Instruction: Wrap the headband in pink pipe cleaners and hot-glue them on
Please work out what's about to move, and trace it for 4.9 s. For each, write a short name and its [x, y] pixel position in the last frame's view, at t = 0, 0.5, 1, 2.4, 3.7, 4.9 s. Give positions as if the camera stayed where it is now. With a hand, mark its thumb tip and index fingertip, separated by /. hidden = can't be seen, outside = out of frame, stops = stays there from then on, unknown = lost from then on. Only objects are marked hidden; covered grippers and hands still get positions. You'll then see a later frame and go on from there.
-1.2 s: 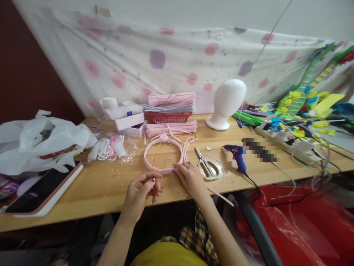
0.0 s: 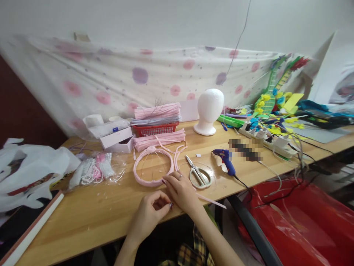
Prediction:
left hand: [170, 204]/[169, 206] [175, 198]/[168, 204] [169, 208]/[171, 210] [108, 198]/[103, 208] [173, 205]/[172, 213] [168, 187]/[174, 185]
right hand: [166, 180]/[162, 181] [170, 193]/[174, 200] [172, 208]/[173, 214] [218, 177]/[223, 201] [177, 207]/[179, 218] [193, 196]/[190, 204]

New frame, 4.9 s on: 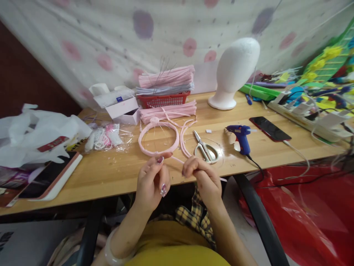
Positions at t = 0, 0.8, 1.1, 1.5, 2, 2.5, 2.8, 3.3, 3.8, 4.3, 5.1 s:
left hand: [165, 159]/[173, 157] [165, 163]/[169, 171] [177, 168]/[183, 168] [182, 169]/[184, 171] [182, 172]/[184, 174] [183, 183]/[199, 170] [174, 180]/[187, 165] [112, 164]/[112, 155] [149, 149]/[144, 154] [162, 163]/[166, 166] [168, 164]/[172, 171]

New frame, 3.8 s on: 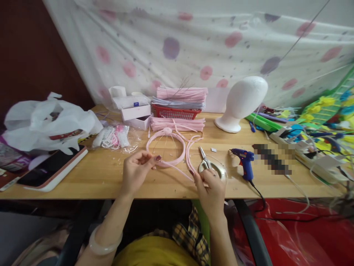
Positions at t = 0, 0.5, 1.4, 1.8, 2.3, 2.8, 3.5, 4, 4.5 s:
left hand: [162, 157]/[155, 162] [177, 175]/[180, 178] [182, 177]/[185, 185] [178, 172]/[180, 182] [179, 170]/[179, 180] [181, 177]/[178, 171] [112, 158]/[105, 162] [141, 164]/[144, 167] [165, 156]/[167, 158]
right hand: [195, 171]/[200, 186] [187, 177]/[178, 173] [193, 178]/[186, 177] [189, 179]/[179, 180] [186, 176]/[177, 174] [181, 175]/[173, 183] [196, 165]/[196, 178] [200, 172]/[198, 173] [196, 172]/[196, 180]

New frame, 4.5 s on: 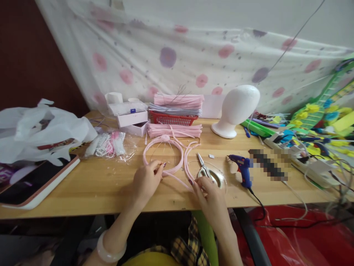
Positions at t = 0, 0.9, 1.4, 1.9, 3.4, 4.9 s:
pink pipe-cleaner headband ring: [163, 156] [167, 171] [168, 164] [168, 161] [167, 164] [166, 164]
blue hot glue gun: [242, 166] [242, 166] [242, 166] [242, 163] [209, 193] [213, 188]
left hand: [162, 164]/[164, 166] [162, 167]/[166, 169] [161, 179]/[160, 176] [167, 177]/[167, 176] [171, 180]/[171, 186] [170, 179]/[169, 188]
right hand: [195, 181]/[195, 189] [177, 183]/[175, 180] [178, 168]/[176, 168] [245, 173]/[248, 171] [196, 193]/[206, 203] [204, 188]/[204, 192]

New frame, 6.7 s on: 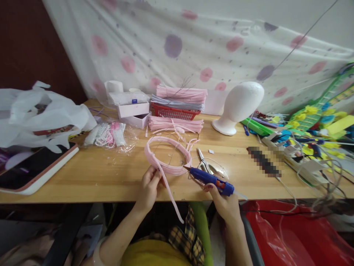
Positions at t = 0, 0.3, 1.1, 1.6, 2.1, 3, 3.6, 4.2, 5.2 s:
blue hot glue gun: [212, 180] [212, 180] [212, 180] [212, 179] [252, 171] [248, 175] stops
left hand: [163, 168]/[161, 173] [163, 169]/[162, 174] [164, 169]/[162, 174] [165, 169]/[163, 174] [164, 170]/[163, 174] [164, 169]/[163, 176] [162, 167]/[160, 177] [158, 166]/[154, 174] [166, 166]/[171, 168]
right hand: [206, 181]/[207, 189] [207, 180]/[207, 188] [207, 181]/[208, 189] [207, 180]/[207, 188] [245, 167]/[240, 176] [178, 195]/[179, 198] [194, 170]/[194, 178] [193, 164]/[195, 171] [176, 167]/[175, 171]

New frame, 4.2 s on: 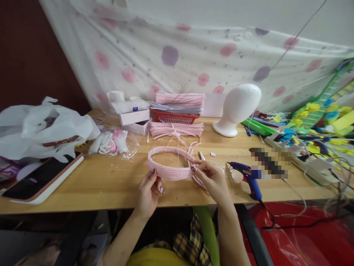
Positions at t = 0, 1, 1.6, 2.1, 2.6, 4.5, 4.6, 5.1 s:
pink pipe-cleaner headband ring: [171, 163] [168, 159] [165, 160] [165, 161] [166, 160] [171, 167] stops
blue hot glue gun: [249, 176] [249, 176] [249, 176] [248, 172] [248, 180] [246, 169] stops
left hand: [159, 171]/[157, 179] [168, 172]/[172, 173] [167, 173]/[166, 175] [167, 174]/[166, 172] [167, 174]/[165, 175] [163, 174]/[160, 174] stops
right hand: [194, 168]/[197, 175] [177, 172]/[176, 176] [180, 179]/[180, 186] [240, 173]/[249, 176] [236, 176]/[235, 181] [236, 183]/[223, 173] [208, 184]/[202, 174] [184, 182]/[183, 184]

